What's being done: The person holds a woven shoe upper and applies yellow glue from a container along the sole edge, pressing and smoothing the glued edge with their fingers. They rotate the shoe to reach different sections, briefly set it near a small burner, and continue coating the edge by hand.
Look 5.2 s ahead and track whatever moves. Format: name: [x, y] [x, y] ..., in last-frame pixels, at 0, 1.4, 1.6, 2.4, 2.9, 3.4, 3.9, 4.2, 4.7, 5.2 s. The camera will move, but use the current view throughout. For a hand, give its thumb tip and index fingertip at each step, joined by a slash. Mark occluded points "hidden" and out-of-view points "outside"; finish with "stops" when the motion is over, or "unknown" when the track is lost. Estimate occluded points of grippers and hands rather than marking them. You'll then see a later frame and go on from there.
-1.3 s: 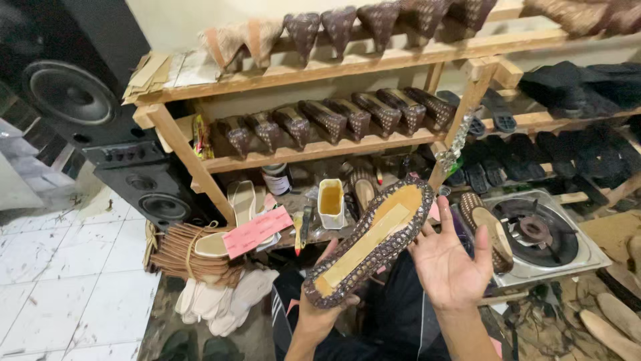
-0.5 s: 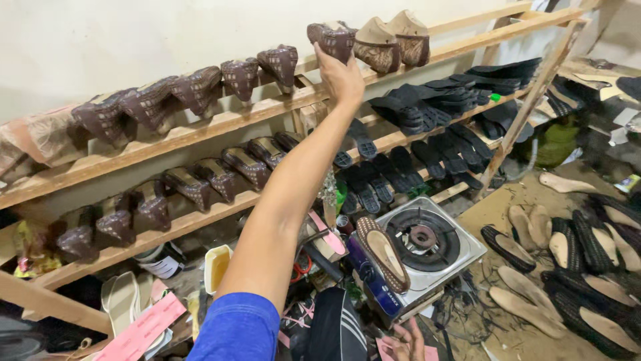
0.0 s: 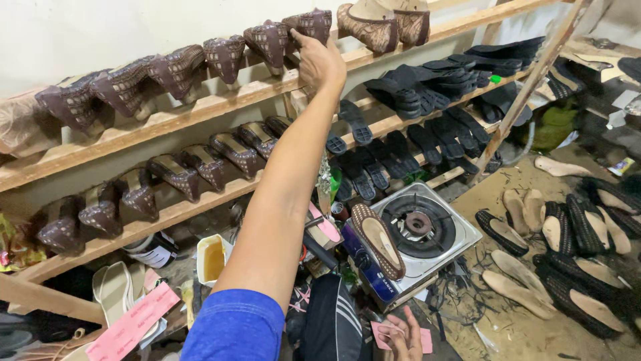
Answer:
dark brown woven shoe on a last: [309, 26] [331, 32] [331, 32] hidden hidden hidden hidden hidden hidden hidden
tan patterned shoe on a last: [367, 27] hidden hidden outside outside outside [190, 295] [167, 307] [109, 299] [102, 313]
right hand: [393, 317]/[408, 293] [392, 8]/outside outside outside/[341, 303] [334, 342]/[344, 299] [383, 306]/[391, 277] [404, 309]/[415, 283] [441, 316]/[454, 294] [435, 282]/[453, 261] [403, 242]/[427, 219]

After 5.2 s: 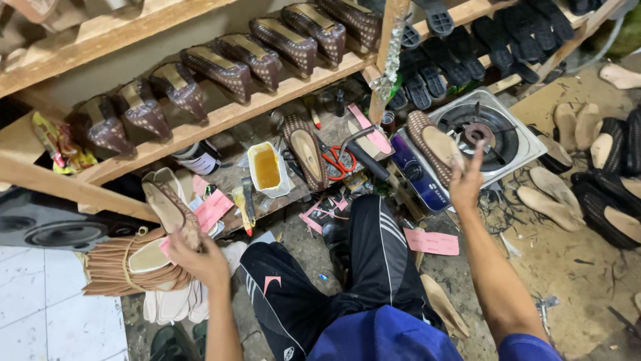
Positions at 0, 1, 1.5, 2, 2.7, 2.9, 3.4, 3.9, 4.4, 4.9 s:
tan patterned shoe on a last: [172, 213] [156, 231] stops
brown woven shoe on a last: [436, 148] [326, 280] [273, 317] [270, 287] [266, 248] [254, 251] [264, 322] [271, 266] [284, 219] [286, 220]
left hand: [204, 235]/[173, 228] [305, 300]/[317, 263] [239, 337]/[263, 298] [232, 307]/[260, 274] [218, 273]/[254, 242] [237, 283]/[231, 260] [254, 340]/[240, 332] [273, 294]/[236, 282] [287, 271]/[258, 264] [295, 272]/[263, 264]
right hand: [454, 156]/[489, 132] [326, 169]/[318, 147] [298, 173]/[272, 167] [302, 172]/[290, 172] [305, 168]/[285, 159] [303, 166]/[280, 156] [304, 171]/[285, 174] [297, 179]/[280, 182] [314, 300]/[269, 255] [316, 292]/[285, 261]

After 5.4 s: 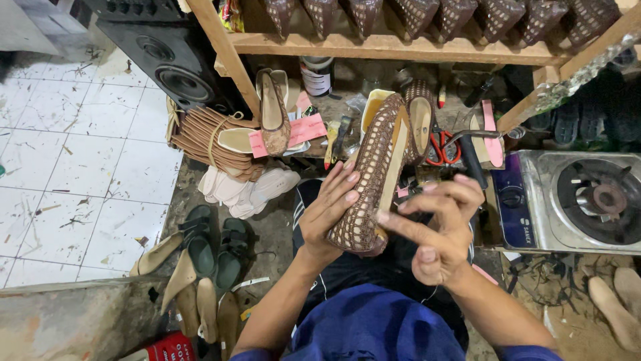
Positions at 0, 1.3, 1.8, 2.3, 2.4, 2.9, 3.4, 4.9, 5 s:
brown woven shoe on a last: [373, 174] [331, 182] [326, 180] [356, 167] [359, 169] [366, 175] [369, 183] [365, 219] [365, 219]
left hand: [369, 213]/[357, 190] [329, 210]/[313, 187] [328, 206]/[311, 185] [356, 202]/[342, 177] [358, 203]/[344, 179] [368, 214]/[349, 179] [370, 216]/[354, 178] [373, 250]/[364, 189] [373, 249]/[363, 190]
right hand: [414, 246]/[380, 209] [397, 127]/[387, 112] [396, 141]/[386, 143] [406, 224]/[373, 194] [393, 223]/[370, 183] [405, 235]/[373, 199] [409, 231]/[373, 196] [404, 242]/[373, 209] [401, 242]/[372, 210]

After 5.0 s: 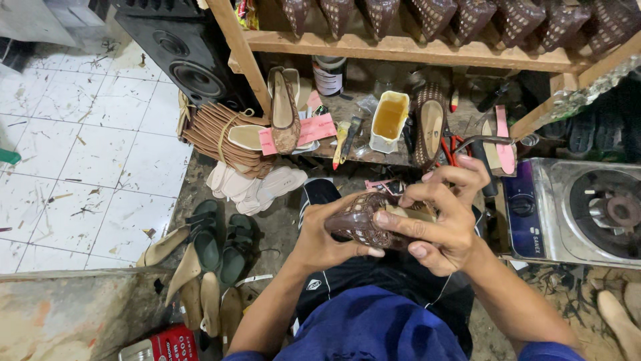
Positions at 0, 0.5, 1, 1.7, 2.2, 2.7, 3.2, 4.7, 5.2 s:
brown woven shoe on a last: [373, 222] [371, 236] [367, 239] [362, 241] [364, 245] [363, 246] [362, 244] [351, 241] [347, 245]
left hand: [379, 252]/[371, 193] [358, 223]/[348, 179] [349, 216]/[345, 171] [342, 196]/[346, 162] [342, 198]/[351, 167] [344, 198]/[352, 167] [346, 203]/[351, 168] [325, 217]/[353, 171] [317, 224]/[353, 181]
right hand: [409, 247]/[381, 214] [401, 216]/[381, 177] [394, 211]/[376, 174] [391, 205]/[373, 174] [387, 206]/[370, 171] [394, 209]/[375, 184] [397, 200]/[378, 174] [382, 219]/[371, 183] [376, 231]/[362, 196]

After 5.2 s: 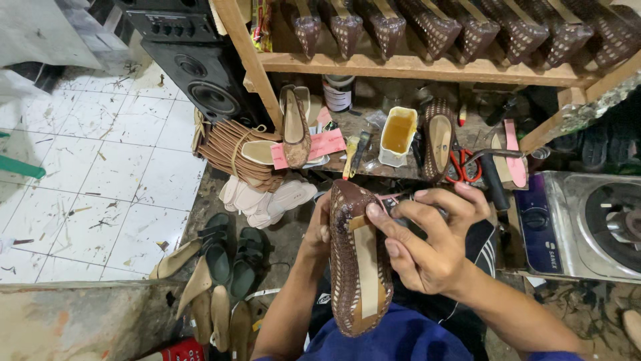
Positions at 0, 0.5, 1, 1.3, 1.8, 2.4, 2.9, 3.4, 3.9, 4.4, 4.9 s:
brown woven shoe on a last: [358, 258] [340, 245] [329, 249] [343, 242] [352, 245] stops
left hand: [327, 236]/[363, 194] [302, 217]/[330, 207] [304, 222]/[331, 209] [323, 210]/[340, 188] [330, 214]/[340, 185] [331, 214]/[347, 186] [332, 213]/[349, 187] [333, 213]/[351, 185] [333, 212]/[352, 183] [328, 212]/[350, 185] [335, 215]/[350, 186]
right hand: [386, 243]/[371, 209] [414, 138]/[403, 114] [413, 153]/[410, 154] [403, 200]/[390, 170] [393, 216]/[379, 173] [398, 218]/[379, 184] [394, 233]/[376, 193] [393, 238]/[376, 203] [385, 245]/[369, 218] [391, 233]/[374, 207] [393, 229]/[376, 204]

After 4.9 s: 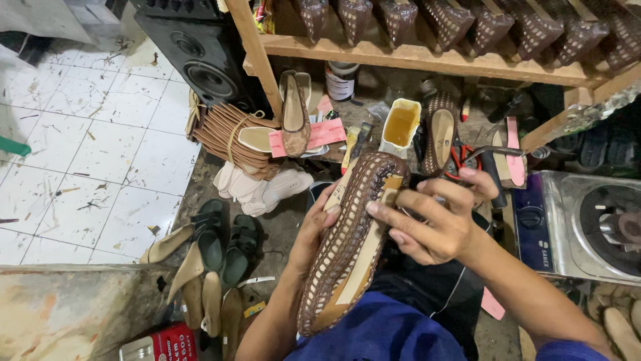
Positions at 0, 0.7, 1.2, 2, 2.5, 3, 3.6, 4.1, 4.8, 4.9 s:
brown woven shoe on a last: [351, 243] [352, 242] [350, 240] [327, 233] [334, 220] [359, 209] [361, 215] stops
left hand: [334, 208]/[350, 179] [334, 213]/[346, 179] [335, 211]/[344, 177] [303, 210]/[335, 201] [311, 206]/[345, 195] [334, 201]/[350, 176] [335, 206]/[353, 178] stops
right hand: [394, 225]/[378, 199] [400, 214]/[386, 186] [408, 196]/[398, 172] [418, 147]/[400, 129] [419, 150]/[406, 149] [384, 222]/[370, 178] [402, 204]/[384, 168] [405, 196]/[392, 157] [399, 218]/[385, 183] [402, 222]/[386, 185]

